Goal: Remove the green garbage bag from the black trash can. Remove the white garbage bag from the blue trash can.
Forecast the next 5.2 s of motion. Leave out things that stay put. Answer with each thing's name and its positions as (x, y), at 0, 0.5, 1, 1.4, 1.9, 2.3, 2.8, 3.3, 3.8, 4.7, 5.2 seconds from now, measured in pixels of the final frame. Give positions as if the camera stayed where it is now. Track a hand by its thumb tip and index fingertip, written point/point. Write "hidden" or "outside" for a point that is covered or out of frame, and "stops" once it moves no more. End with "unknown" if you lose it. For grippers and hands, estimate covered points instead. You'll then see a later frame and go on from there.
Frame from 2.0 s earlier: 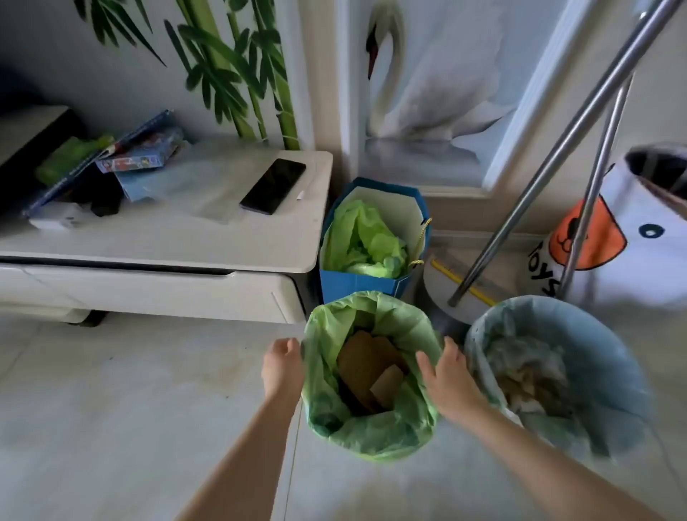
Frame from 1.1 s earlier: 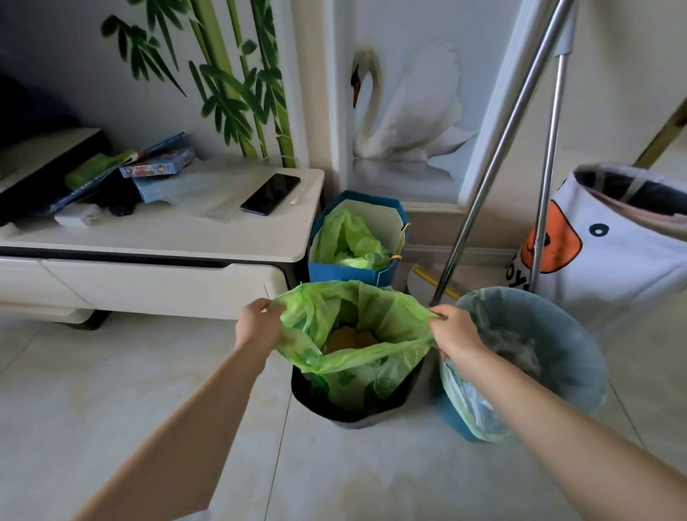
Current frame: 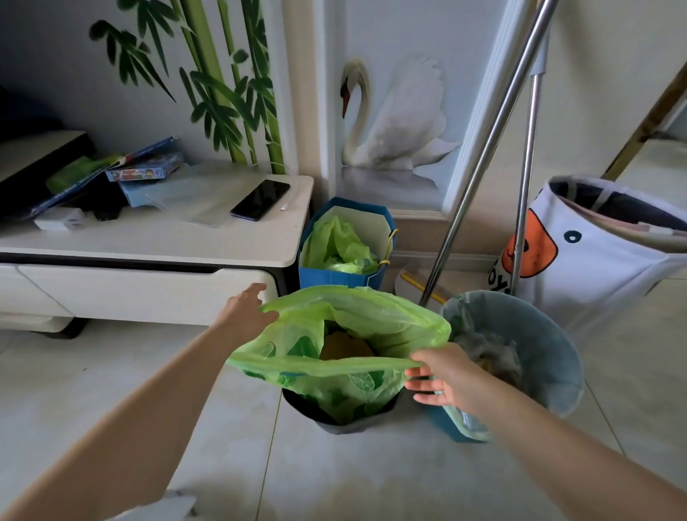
green lemon-print garbage bag: (341, 349) (329, 335) (320, 288) (317, 350) outside outside (316, 474) (393, 473) stops
white garbage bag with green floral print: (510, 360) (510, 360) (510, 360) (510, 360) (510, 360) (510, 360) (510, 360) (510, 360) (510, 360) (496, 374) (512, 382)
left hand: (275, 314)/(263, 286) (267, 267)/(271, 276) (228, 159)/(238, 161) (95, 144)/(115, 160) (79, 403)/(93, 410) (141, 448)/(152, 454) (168, 401)/(189, 401) (245, 384)/(261, 371) (421, 357)/(424, 354) (433, 348)/(433, 344) (454, 368)/(443, 375)
right hand: (410, 361)/(412, 364) (423, 329)/(413, 328) (455, 217)/(445, 220) (579, 196)/(569, 228) (589, 422)/(595, 457) (470, 440)/(487, 469) (463, 411)/(462, 412) (538, 411)/(533, 425) (579, 422)/(591, 438) (552, 406)/(544, 409) (604, 387)/(607, 388)

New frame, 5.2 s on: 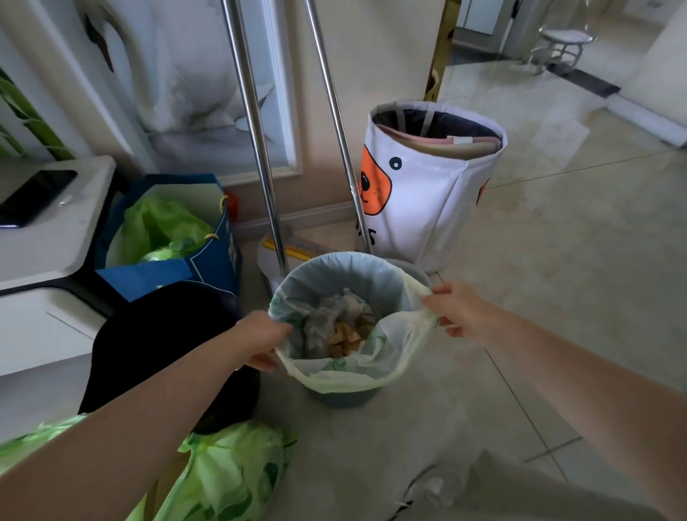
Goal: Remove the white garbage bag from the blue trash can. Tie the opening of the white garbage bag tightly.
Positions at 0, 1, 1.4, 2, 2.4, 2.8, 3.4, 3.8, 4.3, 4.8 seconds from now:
white garbage bag with green floral print: (349, 322) (346, 316) (339, 319) (331, 257) (332, 243) (357, 410) outside outside outside (352, 513)
left hand: (288, 329)/(282, 339) (245, 280)/(235, 276) (243, 289)/(247, 293) (166, 119)/(173, 120) outside outside (154, 444)/(167, 442) (118, 480)/(129, 480) (221, 508)/(233, 488) outside
right hand: (420, 301)/(424, 302) (432, 282)/(441, 271) (429, 302)/(413, 297) (461, 137)/(443, 131) outside outside (549, 444)/(553, 469) (530, 450)/(531, 475) (468, 436)/(463, 414) (349, 409)/(367, 413)

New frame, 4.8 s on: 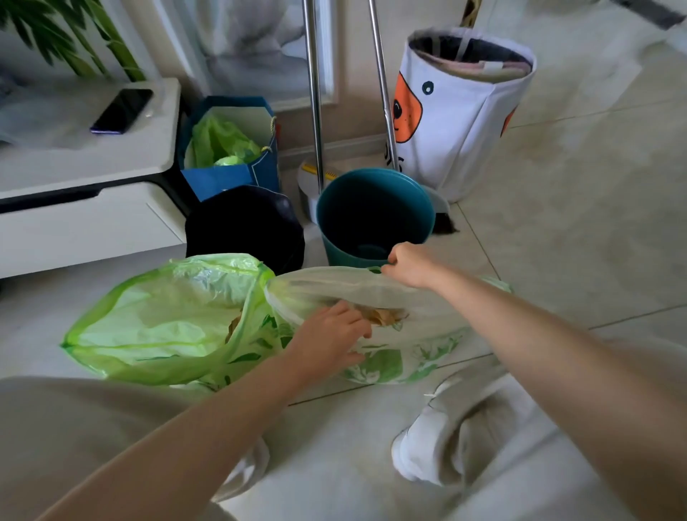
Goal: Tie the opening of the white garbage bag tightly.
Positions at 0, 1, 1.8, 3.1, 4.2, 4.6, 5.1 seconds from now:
white garbage bag with green floral print: (381, 325) (381, 325) (390, 346) (402, 374) (387, 385) (383, 388) (380, 391)
left hand: (360, 365)/(361, 343) (364, 343)/(360, 339) (397, 213)/(392, 212) (427, 290)/(406, 268) (365, 315)/(373, 313) (363, 297)/(371, 323) (385, 321)/(392, 337)
right hand: (381, 267)/(393, 273) (377, 266)/(377, 263) (415, 142)/(408, 149) (395, 191)/(397, 199) (414, 201)/(405, 206) (411, 211)/(400, 214) (369, 221)/(356, 200)

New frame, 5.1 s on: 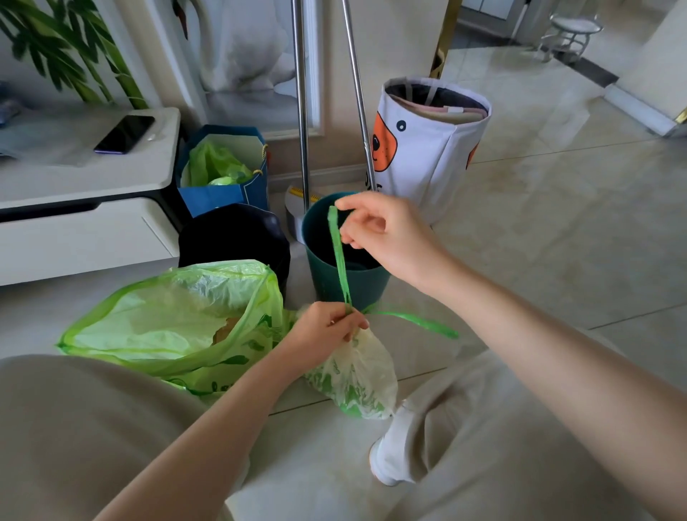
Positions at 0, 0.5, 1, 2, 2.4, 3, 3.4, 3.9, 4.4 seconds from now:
white garbage bag with green floral print: (354, 371) (348, 365) (344, 367) (347, 373) (347, 371) (342, 366) stops
left hand: (360, 314)/(366, 329) (329, 303)/(344, 308) (332, 317)/(336, 317) (326, 321)/(324, 323) (324, 320)/(320, 322) (317, 315)/(316, 317) (275, 310)/(282, 313) (262, 266)/(275, 273) (337, 247)/(331, 250)
right hand: (345, 225)/(336, 208) (362, 316)/(365, 336) (333, 315)/(329, 312) (336, 321)/(329, 322) (340, 324)/(366, 321) (388, 275)/(371, 278) (399, 263)/(396, 267) (383, 223)/(376, 227) (344, 257)/(353, 262)

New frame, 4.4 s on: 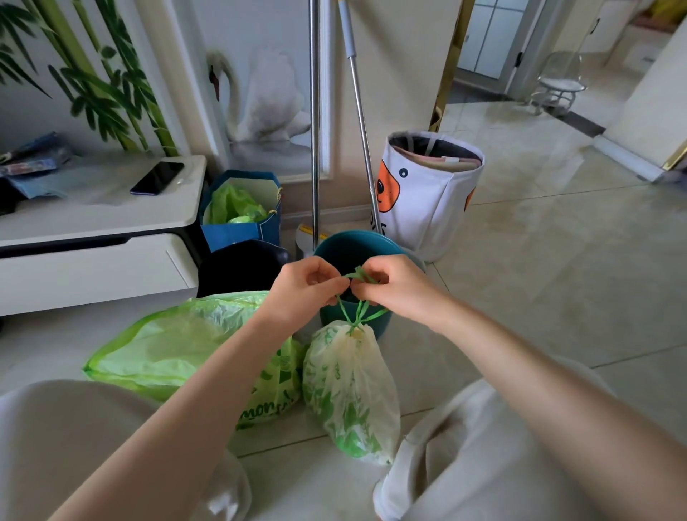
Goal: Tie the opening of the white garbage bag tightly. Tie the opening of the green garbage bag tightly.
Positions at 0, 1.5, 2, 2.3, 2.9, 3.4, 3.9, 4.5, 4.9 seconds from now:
green lemon-print garbage bag: (199, 349) (199, 349) (199, 349) (199, 349) (199, 349) (206, 355) (198, 357) (212, 367) (222, 380)
left hand: (346, 281)/(341, 283) (364, 328)/(359, 343) (360, 339)/(356, 335) (285, 330)/(289, 319) (193, 407)/(195, 374) (183, 377)/(193, 373) (178, 374)/(189, 372) (215, 388)/(205, 381) (208, 366)/(188, 385)
right hand: (351, 289)/(360, 294) (383, 226)/(380, 225) (381, 238)/(377, 236) (321, 245)/(311, 245) (211, 288)/(221, 292) (187, 317)/(183, 308) (195, 299)/(195, 299) (219, 296)/(207, 287) (252, 334)/(247, 335)

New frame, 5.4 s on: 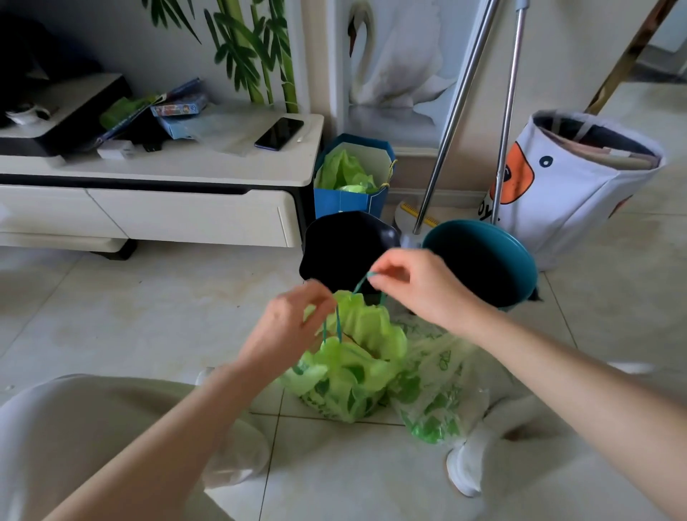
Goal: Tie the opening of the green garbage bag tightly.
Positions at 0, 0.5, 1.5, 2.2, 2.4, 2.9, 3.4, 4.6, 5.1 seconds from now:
green lemon-print garbage bag: (346, 360) (357, 366) (371, 381) (372, 380) (369, 379) (348, 381) (355, 378) (348, 381) (350, 389)
left hand: (330, 300)/(330, 308) (352, 264)/(356, 274) (369, 346)/(364, 357) (382, 320)/(374, 314) (372, 322)/(372, 328) (328, 307)/(330, 315) (369, 335)/(376, 334) (347, 307)/(354, 316) (360, 337)/(361, 335)
right hand: (372, 278)/(368, 278) (362, 276)/(360, 266) (397, 242)/(397, 245) (387, 245)/(385, 244) (395, 239)/(393, 240) (400, 260)/(400, 257) (369, 264)/(367, 264) (431, 318)/(428, 330) (360, 343)/(356, 331)

